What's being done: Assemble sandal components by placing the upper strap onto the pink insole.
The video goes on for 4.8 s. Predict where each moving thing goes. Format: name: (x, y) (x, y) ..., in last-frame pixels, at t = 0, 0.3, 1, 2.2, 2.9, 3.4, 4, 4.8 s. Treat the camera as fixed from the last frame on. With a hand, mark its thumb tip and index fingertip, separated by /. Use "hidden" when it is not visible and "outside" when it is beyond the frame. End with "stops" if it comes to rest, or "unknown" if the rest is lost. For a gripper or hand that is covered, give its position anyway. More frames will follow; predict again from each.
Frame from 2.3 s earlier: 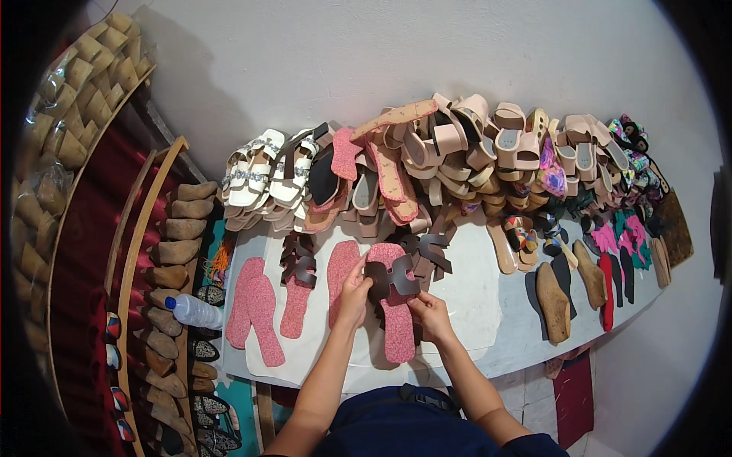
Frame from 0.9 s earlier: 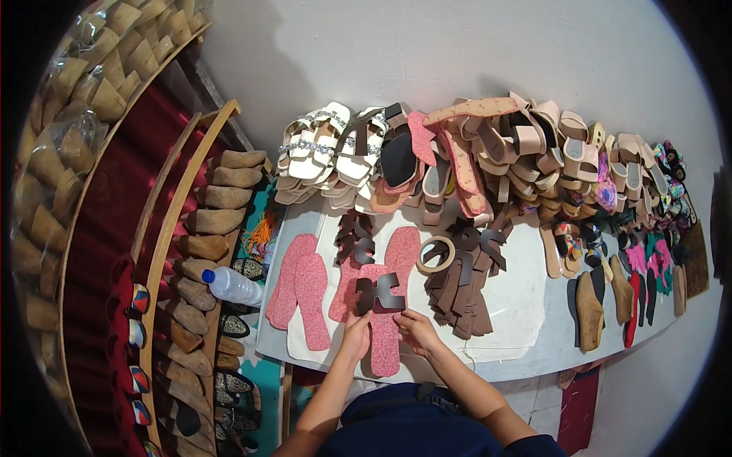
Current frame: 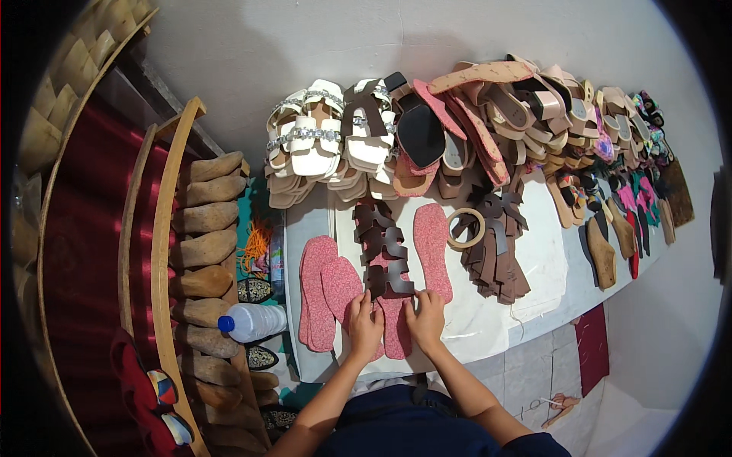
pink insole with brown strap attached: (392, 308) (392, 306) (390, 294) (391, 275) stops
pink speckled insole: (432, 251) (432, 251) (432, 251) (432, 251) (432, 251) (433, 250) (453, 251) (440, 269)
left hand: (378, 310)/(367, 291) (376, 305)/(368, 285) (376, 291)/(369, 272) (387, 286)/(373, 272) (403, 297)/(394, 277) (422, 299)/(418, 285) (442, 284)/(442, 275) (435, 293)/(426, 280)
right hand: (411, 299)/(420, 291) (414, 295)/(419, 296) (414, 277)/(417, 277) (404, 278)/(407, 266) (424, 280)/(435, 258) (432, 286)/(439, 266) (449, 293)/(458, 272) (453, 294)/(454, 275)

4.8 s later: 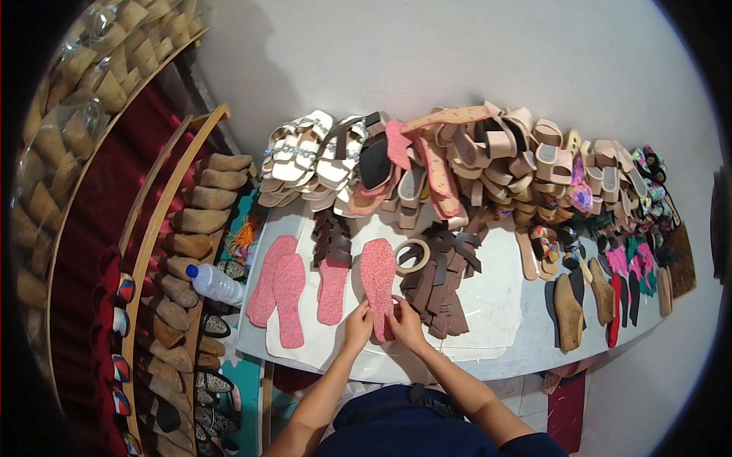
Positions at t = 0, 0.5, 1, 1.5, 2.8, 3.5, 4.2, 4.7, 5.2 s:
pink speckled insole: (379, 286) (368, 281) (374, 287) (377, 288) (400, 289) (398, 289) (388, 296) (395, 298) (420, 308)
pink speckled insole: (288, 299) (288, 299) (291, 294) (294, 294) (310, 312) stops
dark brown H-shaped strap: hidden hidden hidden hidden hidden (478, 282) (437, 294) (460, 266) (436, 270)
left hand: (372, 309)/(370, 296) (367, 315)/(364, 300) (317, 314)/(302, 296) (307, 318)/(288, 298) (398, 292)/(397, 280) (393, 290)/(400, 282) (376, 295)/(393, 290) (380, 296)/(401, 292) (414, 315)/(421, 300)
right hand: (388, 313)/(394, 296) (381, 314)/(387, 296) (385, 317)/(392, 300) (384, 319)/(395, 301) (441, 279)/(450, 272) (489, 271)/(490, 270) (442, 304)/(447, 287) (466, 282)/(463, 269) (458, 282)/(452, 262)

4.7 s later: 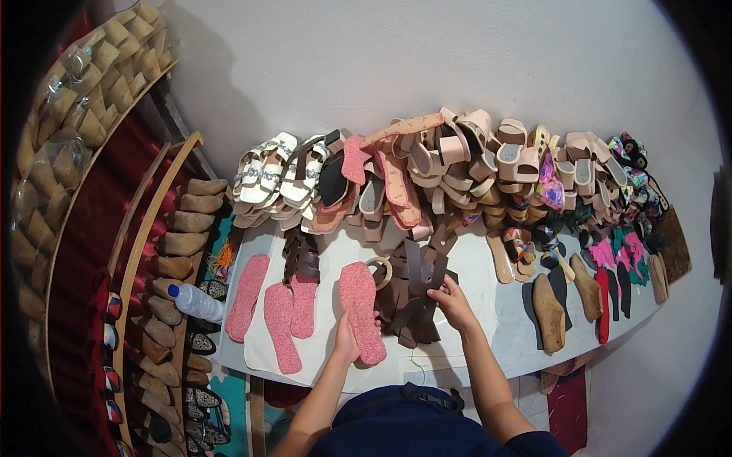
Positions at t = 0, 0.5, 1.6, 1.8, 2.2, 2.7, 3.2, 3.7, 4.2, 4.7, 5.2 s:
pink speckled insole: (361, 311) (384, 320) (393, 317) (397, 318) (392, 322) (392, 320) (384, 328) (379, 323) (379, 317) (380, 316) (386, 318)
dark brown H-shaped strap: (423, 276) (398, 282) (401, 295) (402, 291) (396, 292) (394, 296) (392, 299) (400, 268) (372, 284) (379, 289) (385, 294)
left hand: (347, 310)/(369, 305) (380, 327)/(388, 311) (374, 308)/(404, 313) (381, 309)/(408, 316) (374, 306)/(403, 317) (376, 304)/(399, 307) (376, 307)/(395, 314) (343, 305)/(388, 304) (341, 300)/(386, 296) (350, 300)/(385, 299) (359, 301)/(390, 301)
right hand: (430, 292)/(427, 279) (421, 292)/(414, 272) (422, 289)/(425, 275) (422, 282)/(425, 272) (421, 282)/(422, 275) (423, 283)/(419, 277) (413, 284)/(413, 270) (413, 250)/(412, 250) (402, 295)/(404, 294) (422, 292)/(434, 278) (420, 293)/(417, 277)

